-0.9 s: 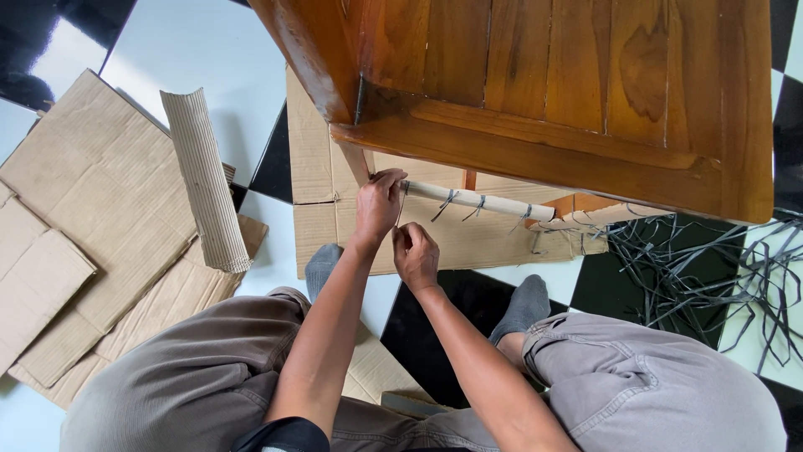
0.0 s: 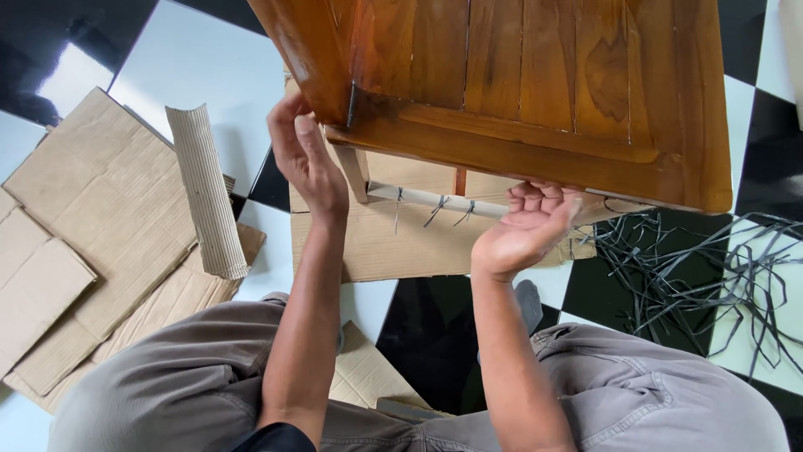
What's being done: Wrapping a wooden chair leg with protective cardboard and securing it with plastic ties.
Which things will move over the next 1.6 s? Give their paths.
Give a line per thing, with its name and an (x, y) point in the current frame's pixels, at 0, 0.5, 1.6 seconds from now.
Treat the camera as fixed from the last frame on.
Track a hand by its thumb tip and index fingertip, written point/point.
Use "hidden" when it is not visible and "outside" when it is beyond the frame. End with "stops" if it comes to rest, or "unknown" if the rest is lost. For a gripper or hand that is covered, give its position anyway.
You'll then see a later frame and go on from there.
wooden chair: (508, 100) (502, 105) (508, 78)
left hand: (300, 116)/(306, 90) (299, 119)/(322, 98) (351, 116)/(356, 114)
right hand: (573, 197)/(572, 173) (569, 171)/(563, 191) (603, 109)/(584, 113)

